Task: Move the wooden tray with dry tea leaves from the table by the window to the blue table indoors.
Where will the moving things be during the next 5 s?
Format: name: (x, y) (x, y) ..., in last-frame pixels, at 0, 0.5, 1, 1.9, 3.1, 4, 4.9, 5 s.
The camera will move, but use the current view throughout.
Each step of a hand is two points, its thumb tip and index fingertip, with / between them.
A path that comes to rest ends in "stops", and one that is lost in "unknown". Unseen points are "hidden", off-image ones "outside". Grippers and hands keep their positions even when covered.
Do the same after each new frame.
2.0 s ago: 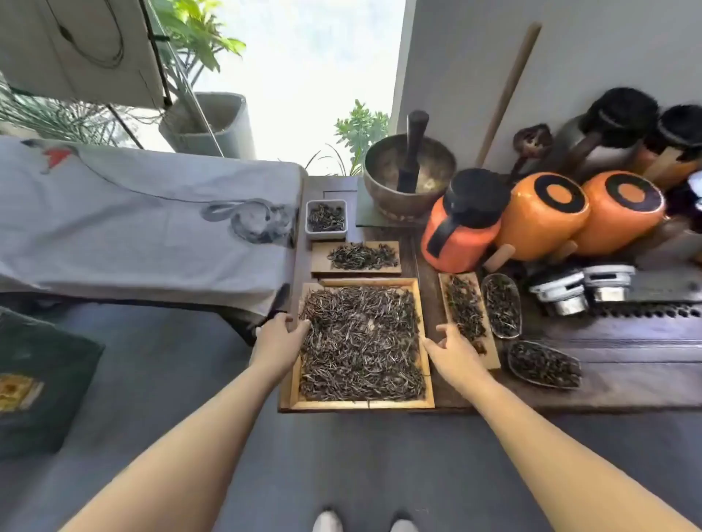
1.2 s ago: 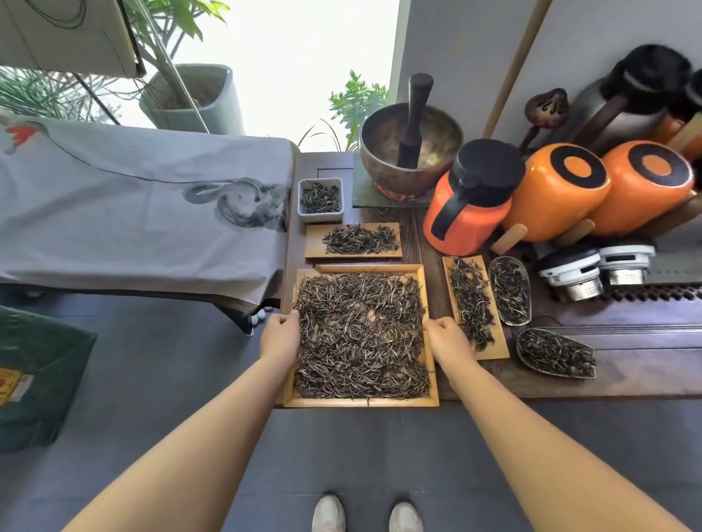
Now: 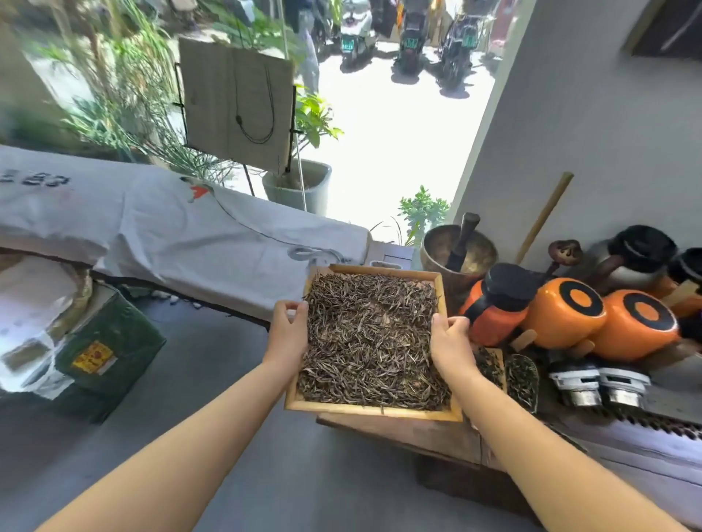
square wooden tray with notched corner: (374, 342) (198, 337) outside hidden hidden hidden hidden hidden
heap of brown dry tea leaves: (373, 341) (189, 338) outside hidden hidden hidden hidden hidden
left hand: (301, 297)/(301, 305) (56, 312)/(67, 321) outside unknown
right hand: (438, 312)/(443, 322) (272, 264)/(289, 276) outside unknown

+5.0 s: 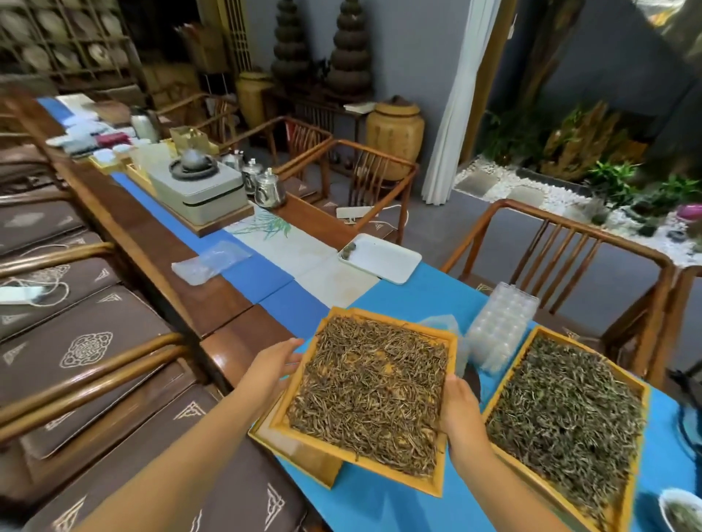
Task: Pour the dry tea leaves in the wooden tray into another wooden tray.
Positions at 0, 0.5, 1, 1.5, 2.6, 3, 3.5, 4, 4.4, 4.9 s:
square wooden tray with notched corner: (371, 394) (344, 413) (332, 405) (313, 423) (259, 435) (257, 436) (264, 438) stops
heap of brown dry tea leaves: (371, 392) (343, 411) (332, 403) (312, 419) (258, 432) (256, 434) (264, 437) (265, 432) stops
left hand: (298, 340)/(305, 343) (252, 387)/(261, 389) (275, 423)/(296, 419) (254, 433)/(277, 426) (208, 400)/(228, 419) (206, 401)/(227, 419) (212, 405)/(234, 422) stops
right hand: (446, 373)/(428, 376) (412, 397)/(396, 404) (388, 417)/(375, 419) (360, 438)/(351, 436) (310, 406)/(287, 383) (316, 403)/(293, 381) (335, 390)/(320, 371) (308, 422)/(284, 402) (315, 405)/(299, 384) (314, 384)/(309, 366)

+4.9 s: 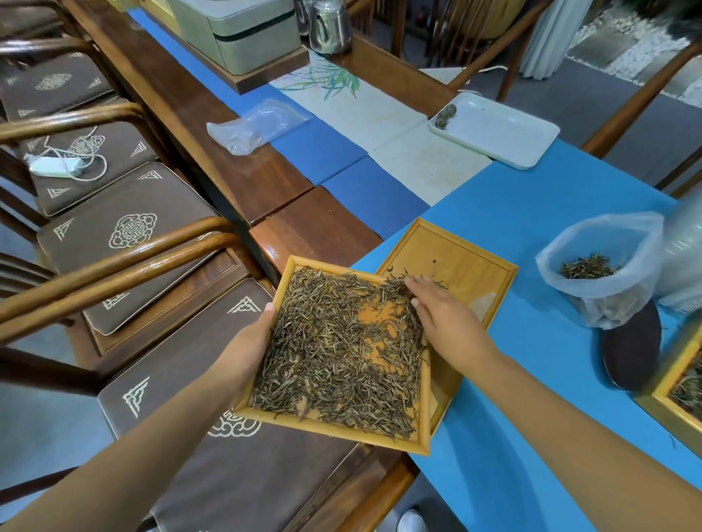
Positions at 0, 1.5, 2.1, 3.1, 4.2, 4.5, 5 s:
square wooden tray with notched corner: (341, 353) (341, 349) (340, 351) (323, 365) (335, 365) (333, 367) (328, 371)
heap of brown dry tea leaves: (338, 353) (331, 350) (340, 353) (332, 374) (344, 354) stops
left hand: (272, 305)/(301, 329) (281, 293)/(298, 316) (274, 297)/(305, 323) (256, 309)/(284, 339) (270, 303)/(300, 334) (271, 308)/(302, 336) (263, 315)/(292, 343)
right hand: (414, 299)/(404, 273) (393, 297)/(382, 281) (360, 312)/(346, 296) (426, 305)/(411, 289) (377, 371)/(357, 355) (390, 341)/(371, 326) (422, 319)/(406, 308)

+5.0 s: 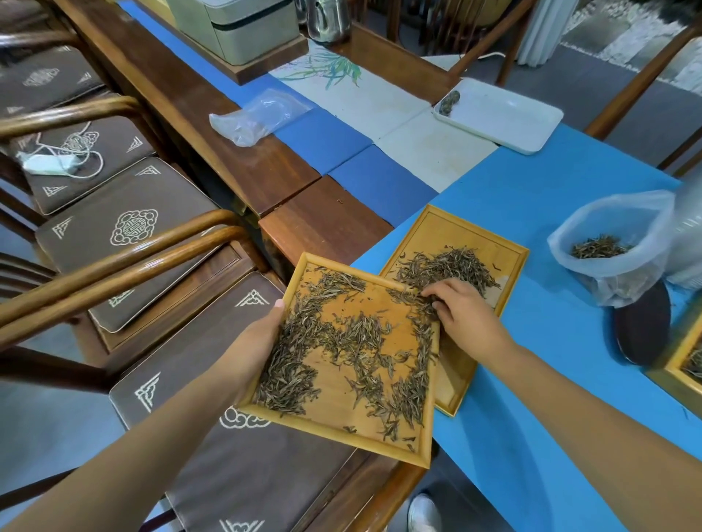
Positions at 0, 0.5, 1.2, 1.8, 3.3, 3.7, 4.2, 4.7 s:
square wooden tray with notched corner: (348, 356) (358, 356) (354, 354) (348, 358) (335, 368) (341, 369) (351, 364) (362, 361)
heap of brown dry tea leaves: (367, 338) (446, 286) (445, 286) (442, 278) (444, 282) (450, 280) (453, 282) (456, 285)
left hand: (282, 304)/(311, 331) (299, 301)/(328, 326) (292, 298)/(313, 321) (285, 302)/(305, 328) (279, 301)/(296, 329) (283, 302)/(301, 328) (293, 300)/(311, 325) (301, 301)/(324, 329)
right hand: (439, 303)/(422, 293) (314, 343)/(296, 319) (369, 325)/(357, 310) (436, 306)/(427, 296) (427, 329)/(412, 316) (408, 318)/(392, 304) (423, 322)/(398, 301) (342, 366)/(323, 341)

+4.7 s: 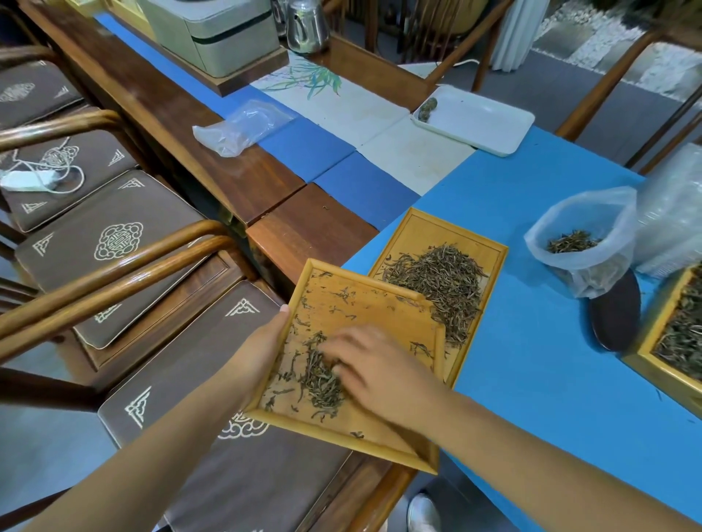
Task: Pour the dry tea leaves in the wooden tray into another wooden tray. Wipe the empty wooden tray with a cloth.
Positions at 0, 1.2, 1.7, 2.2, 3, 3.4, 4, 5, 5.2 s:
square wooden tray with notched corner: (353, 362) (330, 369) (335, 358) (331, 365) (339, 366) (395, 368) (609, 451) outside outside
left hand: (291, 306)/(315, 333) (271, 308)/(287, 336) (274, 309)/(290, 335) (268, 311)/(294, 340) (266, 318)/(295, 344) (321, 310)/(345, 338) (543, 340)/(529, 364) (701, 499)/(685, 505) (669, 475)/(655, 480)
right hand: (334, 366)/(314, 344) (421, 329)/(405, 312) (379, 417)/(355, 394) (408, 344)/(386, 324) (423, 313)/(411, 302) (493, 320)/(479, 304) outside outside outside

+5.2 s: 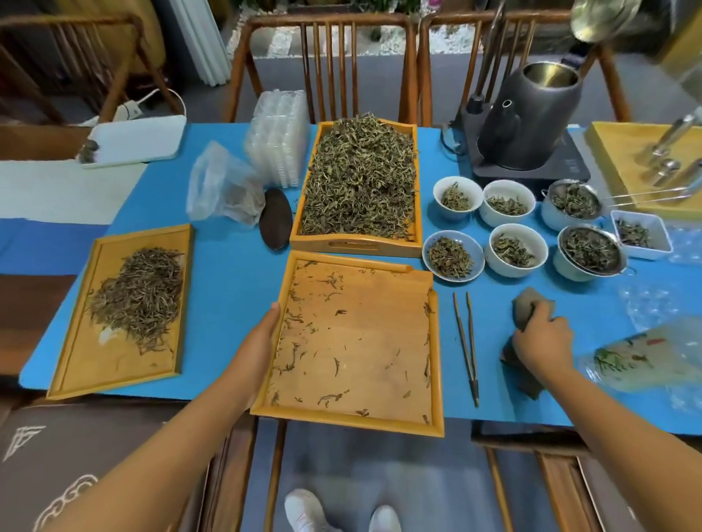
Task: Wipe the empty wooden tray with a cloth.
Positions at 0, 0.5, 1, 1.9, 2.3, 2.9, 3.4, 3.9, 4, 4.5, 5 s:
square wooden tray with notched corner: (353, 341) (280, 319) (146, 322) (62, 323) (57, 333) (58, 343) (55, 347) stops
gray-brown cloth: (526, 332) (414, 297) (205, 245) outside outside outside outside outside outside outside (30, 289)
left hand: (276, 302)/(298, 309) (190, 291)/(210, 300) (37, 314)/(89, 319) outside/(20, 330) outside/(10, 332) outside/(11, 345) outside/(2, 349) outside outside/(3, 359) outside outside
right hand: (522, 333)/(539, 317) (417, 283)/(423, 258) (235, 242)/(234, 210) (10, 376)/outside (1, 357)/outside outside outside outside outside (13, 315)/outside (86, 290)/(67, 277)

